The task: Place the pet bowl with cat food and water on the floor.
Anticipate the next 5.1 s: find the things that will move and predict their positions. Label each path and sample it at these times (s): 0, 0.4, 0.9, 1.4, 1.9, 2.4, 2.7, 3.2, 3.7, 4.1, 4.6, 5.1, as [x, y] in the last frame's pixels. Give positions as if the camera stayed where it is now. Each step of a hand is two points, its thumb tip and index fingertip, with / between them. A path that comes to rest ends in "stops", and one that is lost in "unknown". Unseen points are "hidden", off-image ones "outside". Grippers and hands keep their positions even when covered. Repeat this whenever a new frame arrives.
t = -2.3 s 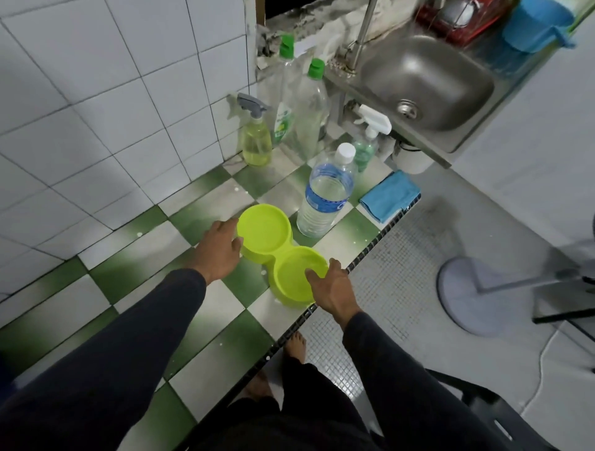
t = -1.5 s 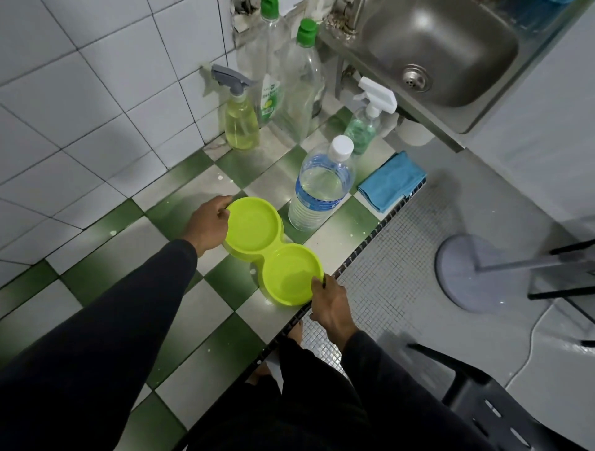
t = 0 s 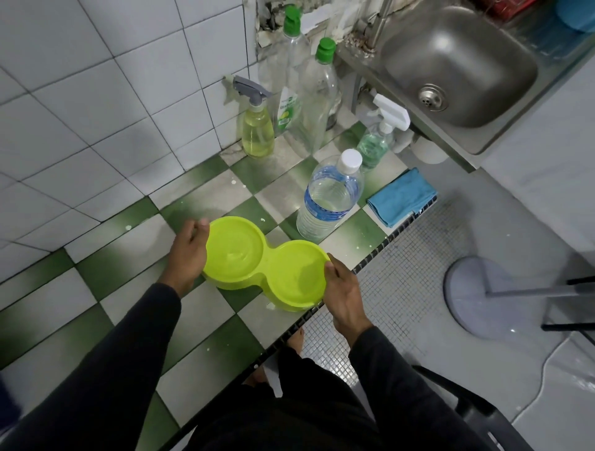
lime green double pet bowl: [266, 264] [249, 261] [229, 249] [163, 234] outside outside hidden hidden hidden hidden hidden hidden
left hand: [205, 219]/[210, 235] [165, 242]/[184, 241] [130, 254]/[144, 238] [24, 269]/[38, 254] outside unknown
right hand: [327, 260]/[319, 256] [316, 236]/[312, 227] [300, 206]/[292, 199] [240, 166]/[229, 154] [54, 146]/[33, 142] outside unknown

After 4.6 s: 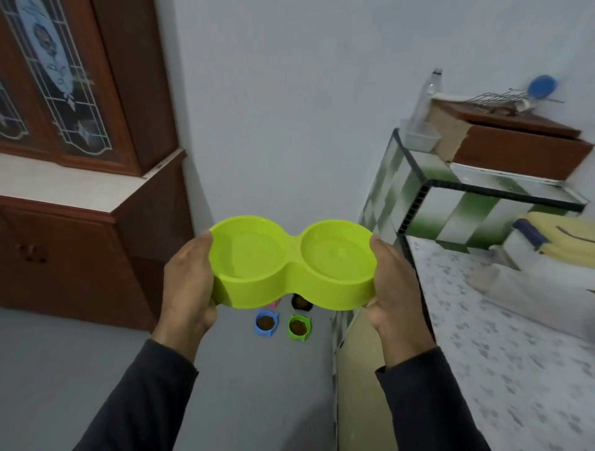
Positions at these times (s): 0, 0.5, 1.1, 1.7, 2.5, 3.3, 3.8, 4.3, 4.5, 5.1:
lime green double pet bowl: [293, 260] [229, 204] [229, 161] [228, 162] [228, 210] [226, 268] [226, 279] [225, 290] stops
left hand: [213, 231]/[226, 230] [170, 199]/[173, 192] [180, 175]/[186, 169] [187, 176]/[192, 177] [197, 229]/[200, 225] [201, 283]/[204, 280] [205, 297]/[206, 292] [209, 310]/[207, 308] [211, 313]/[208, 312] [215, 318]/[211, 316]
right hand: [370, 236]/[364, 233] [291, 204]/[288, 202] [270, 166]/[266, 163] [261, 170]/[257, 167] [249, 212]/[246, 210] [242, 263]/[240, 262] [238, 272]/[236, 273] [235, 281]/[232, 280] stops

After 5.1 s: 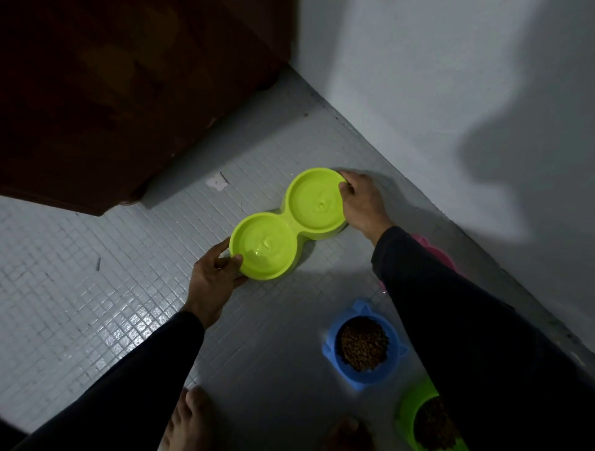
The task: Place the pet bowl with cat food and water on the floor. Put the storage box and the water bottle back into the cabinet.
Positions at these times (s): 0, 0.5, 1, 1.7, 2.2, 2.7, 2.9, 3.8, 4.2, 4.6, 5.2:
lime green double pet bowl: [290, 224] [290, 227] [297, 235] [297, 235] [297, 235] [297, 235] [297, 235] [297, 235] [297, 235] [297, 235] hidden
left hand: [240, 256]/[237, 239] [242, 260]/[239, 243] [247, 255]/[228, 239] [263, 273]/[244, 245] [233, 353]/[212, 289] unknown
right hand: [341, 183]/[337, 175] [342, 189]/[336, 177] [331, 199]/[347, 184] [347, 273]/[359, 261] [464, 396]/[470, 375] unknown

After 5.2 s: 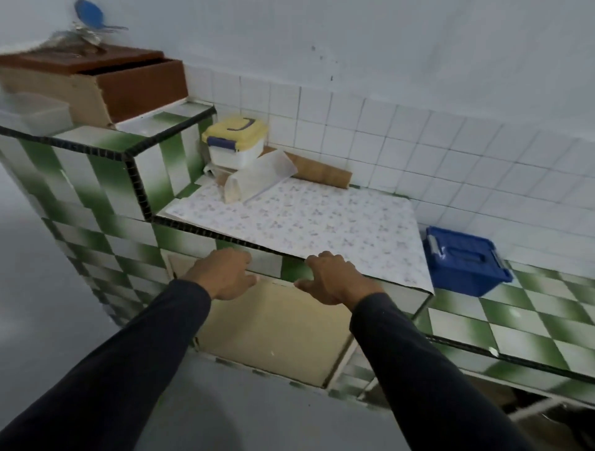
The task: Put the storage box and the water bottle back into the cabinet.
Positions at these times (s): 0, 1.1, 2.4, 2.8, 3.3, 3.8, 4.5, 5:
blue storage box with handle: [464, 260] [464, 260] [464, 260] [462, 255] [457, 257] [458, 257] [466, 259] [485, 279]
left hand: [260, 275]/[249, 258] [473, 303]/[460, 284] [457, 247]/[444, 237] [451, 246]/[436, 234] [449, 240]/[431, 232] [449, 240]/[431, 230] [453, 244]/[438, 232] [472, 262]/[454, 248]
right hand: [296, 279]/[310, 263] [524, 329]/[529, 326] [502, 259]/[503, 253] [492, 255]/[495, 244] [484, 250]/[488, 240] [484, 249]/[489, 239] [497, 251]/[504, 241] [521, 273]/[527, 260]

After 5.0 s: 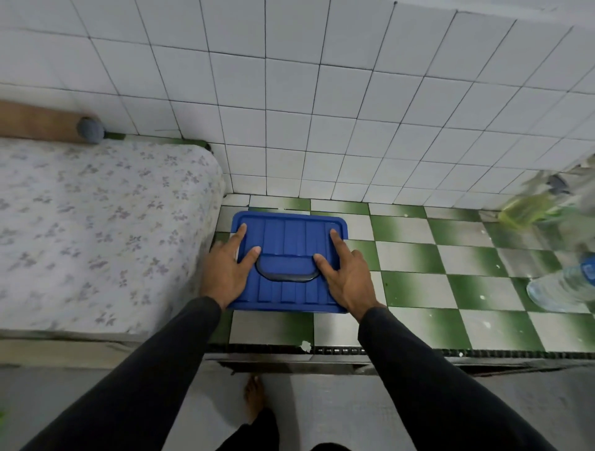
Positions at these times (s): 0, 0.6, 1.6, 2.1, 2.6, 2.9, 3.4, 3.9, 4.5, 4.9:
blue storage box with handle: [287, 261] [300, 362] [285, 449] [281, 420] [280, 397] [280, 384] [281, 357] [279, 340] stops
left hand: [256, 246]/[241, 223] [262, 359]/[240, 324] [249, 447]/[229, 411] [257, 415]/[245, 390] [262, 392]/[252, 374] [262, 379]/[253, 363] [265, 354]/[256, 340] [263, 341]/[254, 328] [261, 334]/[253, 323] [262, 339]/[256, 327]
right hand: [319, 253]/[338, 227] [342, 364]/[362, 320] [320, 450]/[337, 407] [304, 417]/[317, 391] [297, 396]/[308, 375] [296, 383]/[307, 364] [298, 355]/[308, 340] [297, 339]/[304, 327] [295, 335]/[301, 324] [293, 339]/[301, 326]

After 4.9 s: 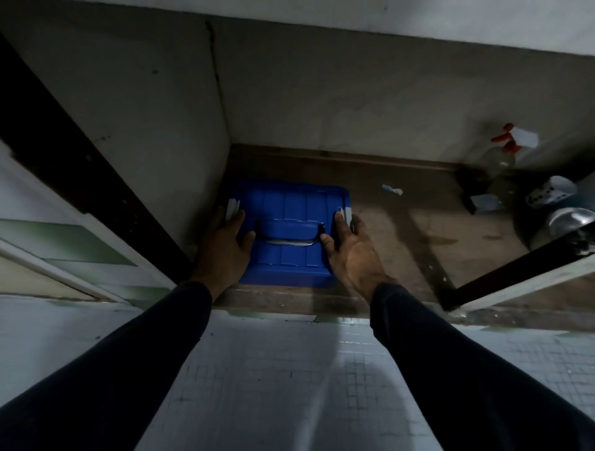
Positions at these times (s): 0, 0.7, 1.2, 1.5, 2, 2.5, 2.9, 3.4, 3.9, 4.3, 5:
blue storage box with handle: [289, 232] [292, 247] [292, 247] [292, 247] [292, 247] [292, 247] [292, 247] hidden hidden hidden hidden
left hand: [253, 231]/[240, 209] [214, 417]/[211, 367] unknown
right hand: [323, 234]/[340, 213] [377, 418]/[375, 370] unknown

